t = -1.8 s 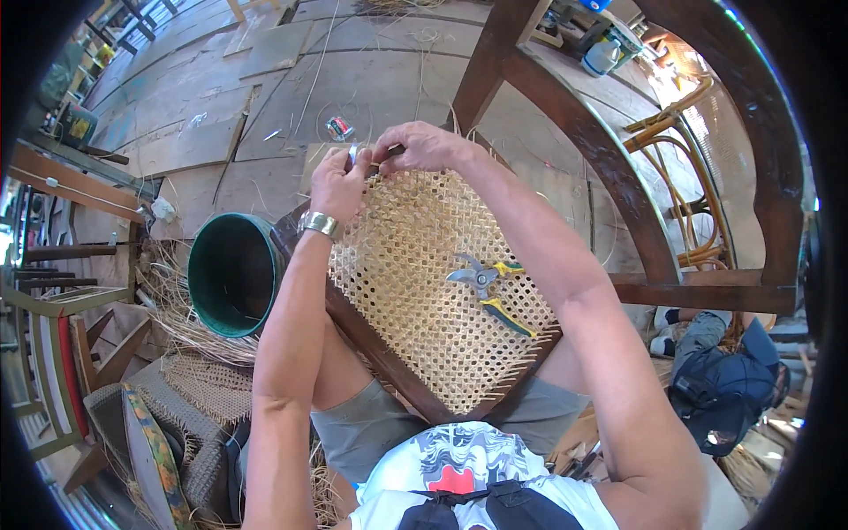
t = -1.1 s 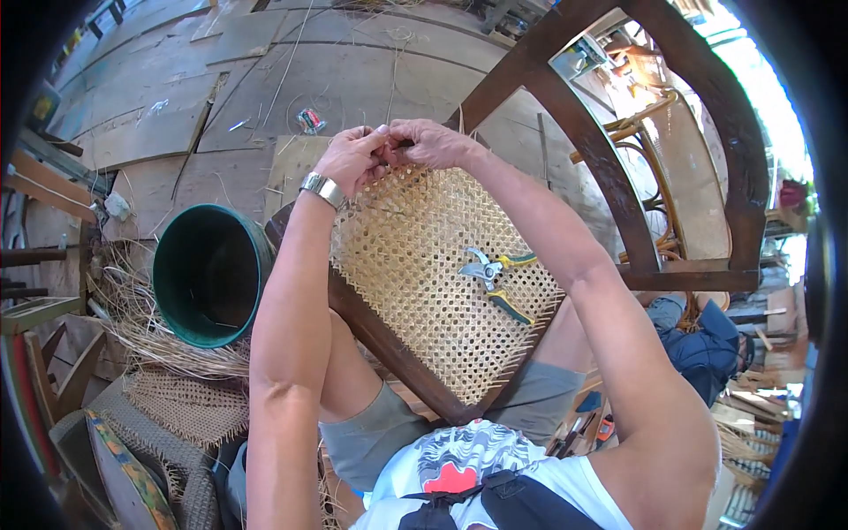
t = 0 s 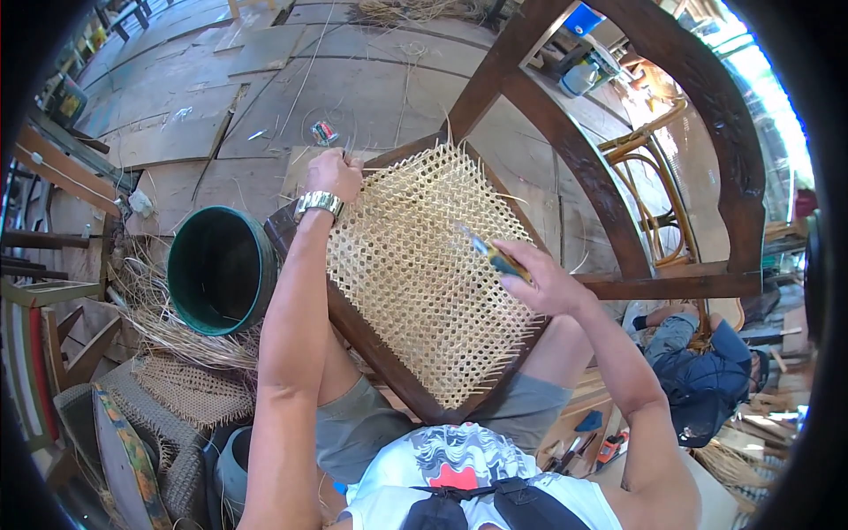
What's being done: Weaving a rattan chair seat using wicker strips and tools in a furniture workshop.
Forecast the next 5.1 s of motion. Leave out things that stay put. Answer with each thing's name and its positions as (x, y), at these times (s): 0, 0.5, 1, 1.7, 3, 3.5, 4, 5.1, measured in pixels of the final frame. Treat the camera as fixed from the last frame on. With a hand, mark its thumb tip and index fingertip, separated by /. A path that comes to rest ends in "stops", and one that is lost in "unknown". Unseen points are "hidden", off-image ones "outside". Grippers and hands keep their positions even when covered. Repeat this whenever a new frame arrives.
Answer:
yellow and green pruning shears: (496, 256) (415, 177) (417, 242) (418, 254) stops
small steel knife: hidden hidden hidden (372, 150) (354, 145) (352, 144) (360, 147) (361, 148)
left hand: (355, 162)/(345, 170) (361, 159)/(349, 168) (338, 137)/(323, 145) (374, 165)/(367, 162) (370, 155)/(353, 163) (370, 158)/(352, 165) (375, 161)/(358, 166) (378, 163)/(357, 164)
right hand: (502, 285)/(496, 247) (430, 177)/(432, 194) (439, 269)/(434, 218) (391, 177)/(390, 167) (396, 171)/(390, 166) (392, 168)/(393, 162) (392, 167)/(395, 160) (396, 151)/(403, 148)

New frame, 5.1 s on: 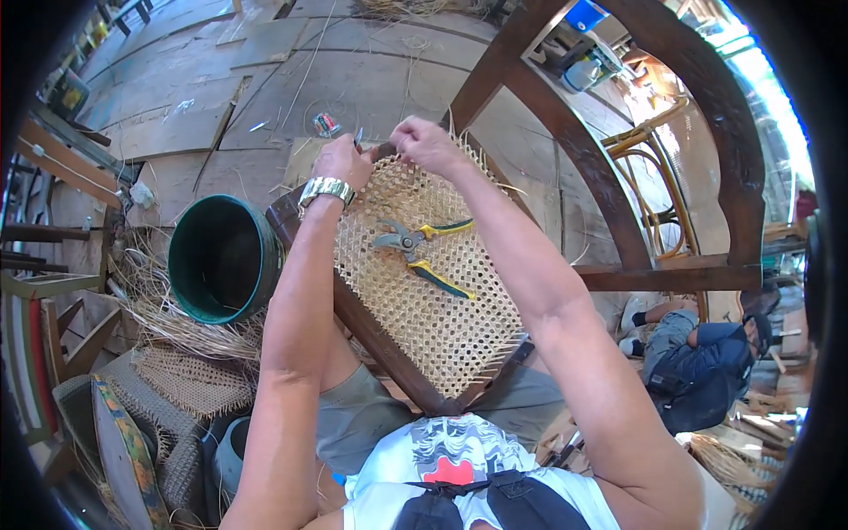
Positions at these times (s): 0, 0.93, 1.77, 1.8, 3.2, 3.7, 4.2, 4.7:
black and yellow screwdriver: hidden (567, 472) (544, 484) (542, 486) (470, 137) (424, 140) (424, 140) (378, 134)
small steel knife: (358, 138) hidden hidden hidden (406, 191) (430, 187) (429, 184) hidden
left hand: (375, 153)/(354, 154) (343, 133)/(312, 126) (311, 103)/(299, 99) (317, 108)/(306, 103) (391, 198)/(389, 187) (409, 194)/(404, 173) (408, 195)/(403, 174) (402, 203)/(403, 184)
right hand: (393, 141)/(400, 139) (601, 436)/(603, 435) (539, 479)/(543, 478) (537, 480)/(541, 480) (539, 97)/(517, 111) (463, 102)/(459, 126) (459, 99)/(455, 122) (370, 106)/(375, 132)

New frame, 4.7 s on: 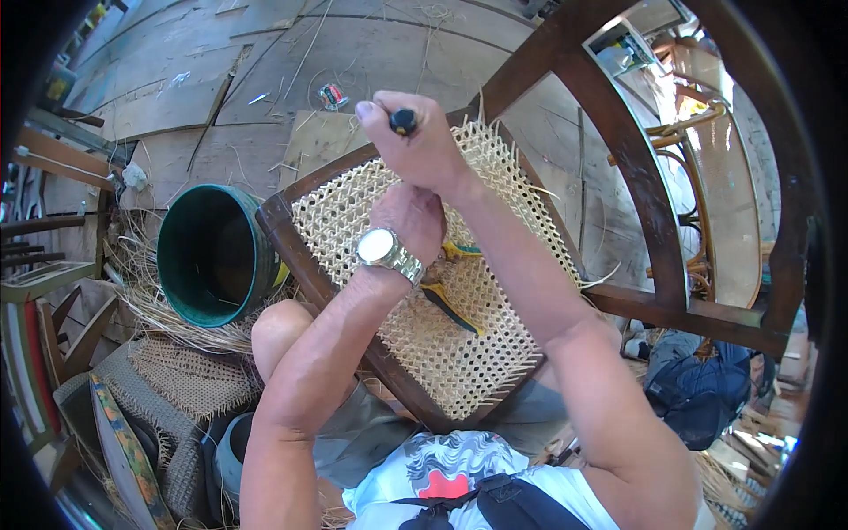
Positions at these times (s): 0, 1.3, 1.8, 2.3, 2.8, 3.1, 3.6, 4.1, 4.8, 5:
yellow and green pruning shears: (436, 270) (426, 256) (513, 263) (569, 232) (561, 237) (500, 306) (501, 298) stops
black and yellow screwdriver: (403, 126) (490, 392) stops
small steel knife: hidden (403, 154) (555, 162) (566, 185) (538, 170) (517, 160) (507, 164) (514, 171) (508, 169) (518, 175)
thin rattan strip: hidden (553, 196) (553, 196) (542, 190) (536, 187) (548, 190) (546, 183) (537, 205) (523, 220) (572, 198)
left hand: (425, 199)/(426, 177) (415, 159)/(394, 152) (557, 171)/(541, 162) (558, 206)/(560, 200) (565, 205)/(565, 199) (532, 184)/(522, 174) (512, 174)/(512, 160) (519, 179)/(510, 170) (512, 175)/(511, 170) (517, 180)/(517, 173)
right hand: (393, 85)/(397, 117) (429, 301)/(454, 224) (512, 313)/(527, 257) (572, 258)/(567, 249) (557, 274)/(565, 240) (505, 336)/(530, 274) (556, 192)/(559, 175) (546, 196)/(549, 177) (536, 205)/(542, 179) (565, 194)/(563, 181)

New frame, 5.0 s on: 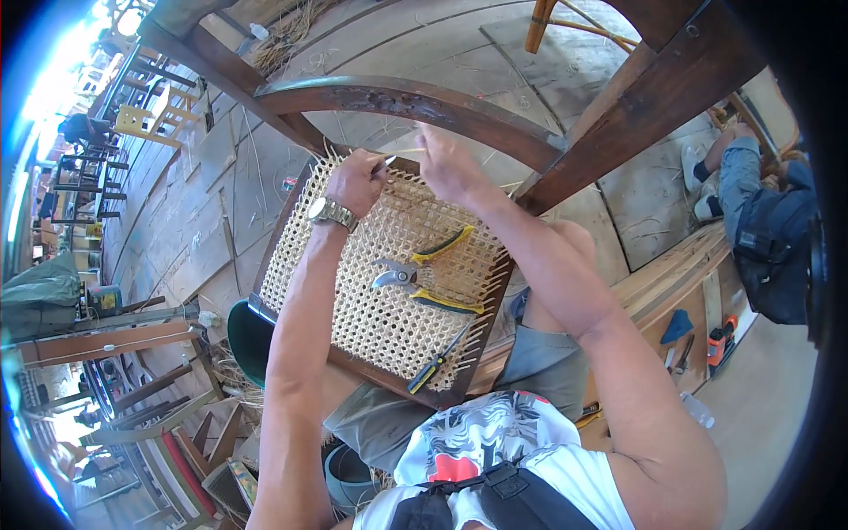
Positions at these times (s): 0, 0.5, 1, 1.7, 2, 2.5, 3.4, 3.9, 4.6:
small steel knife: (383, 164) (373, 148) (372, 161) (319, 161) hidden hidden hidden hidden hidden
thin rattan strip: (411, 150) (416, 144) (400, 127) (356, 157) (376, 160) (378, 158) (369, 158) (364, 157) (356, 171)
left hand: (382, 170)/(383, 163) (382, 163)/(379, 160) (389, 163)/(383, 162) (345, 162)/(342, 170) (328, 182)/(330, 192) (354, 171)/(352, 170) (308, 175)/(302, 189) (343, 187)/(339, 184) (347, 183)/(340, 189)
right hand: (415, 147)/(416, 135) (433, 138)/(434, 129) (405, 137)/(415, 137) (374, 157)/(373, 155) (398, 148)/(396, 148) (389, 145)/(388, 147) (345, 154)/(345, 157) (375, 144)/(377, 145) (371, 166)/(368, 164)

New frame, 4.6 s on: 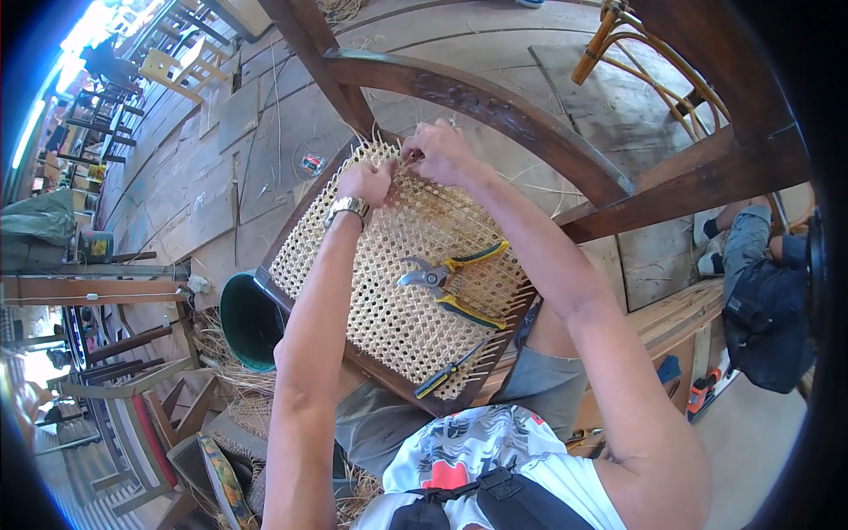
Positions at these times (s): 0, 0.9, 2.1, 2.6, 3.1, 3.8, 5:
small steel knife: hidden (362, 168) hidden (350, 174) (385, 170) (379, 173) (362, 188)
thin rattan strip: (400, 162) (409, 160) (322, 179) hidden hidden hidden (375, 170)
left hand: (386, 171)/(375, 177) (346, 171)/(345, 180) (320, 179)/(302, 183) (339, 173)/(334, 182) (367, 183)/(361, 183) (371, 188)/(368, 189) (351, 187)/(343, 191)
right hand: (415, 160)/(411, 157) (394, 145)/(398, 142) (402, 170)/(400, 160) (388, 147)/(395, 144) (393, 159)/(397, 155) (398, 162)/(400, 158) (387, 156)/(395, 153)

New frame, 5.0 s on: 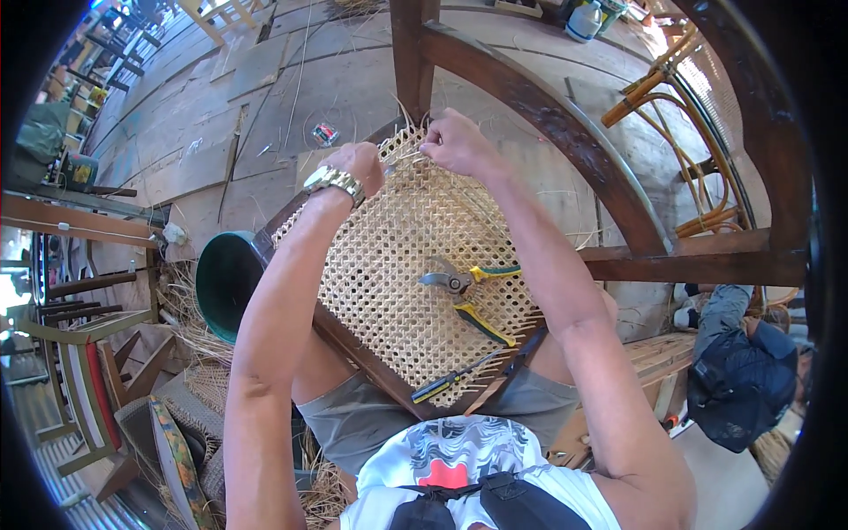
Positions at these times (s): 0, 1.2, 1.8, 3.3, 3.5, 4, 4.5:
small steel knife: (390, 171) (359, 160) hidden (363, 163) (350, 167) (323, 175) (297, 183)
thin rattan strip: (408, 156) (385, 158) hidden (371, 157) hidden hidden hidden
left hand: (379, 167)/(368, 169) (350, 156)/(343, 164) (386, 162)/(368, 178) (351, 166)/(341, 164) (358, 162)/(346, 160) (369, 162)/(347, 179) (285, 179)/(277, 185)
right hand: (425, 145)/(433, 145) (396, 149)/(404, 150) (396, 162)/(402, 158) (381, 147)/(383, 147) (392, 148)/(396, 149) (389, 161)/(387, 159) (351, 166)/(347, 155)

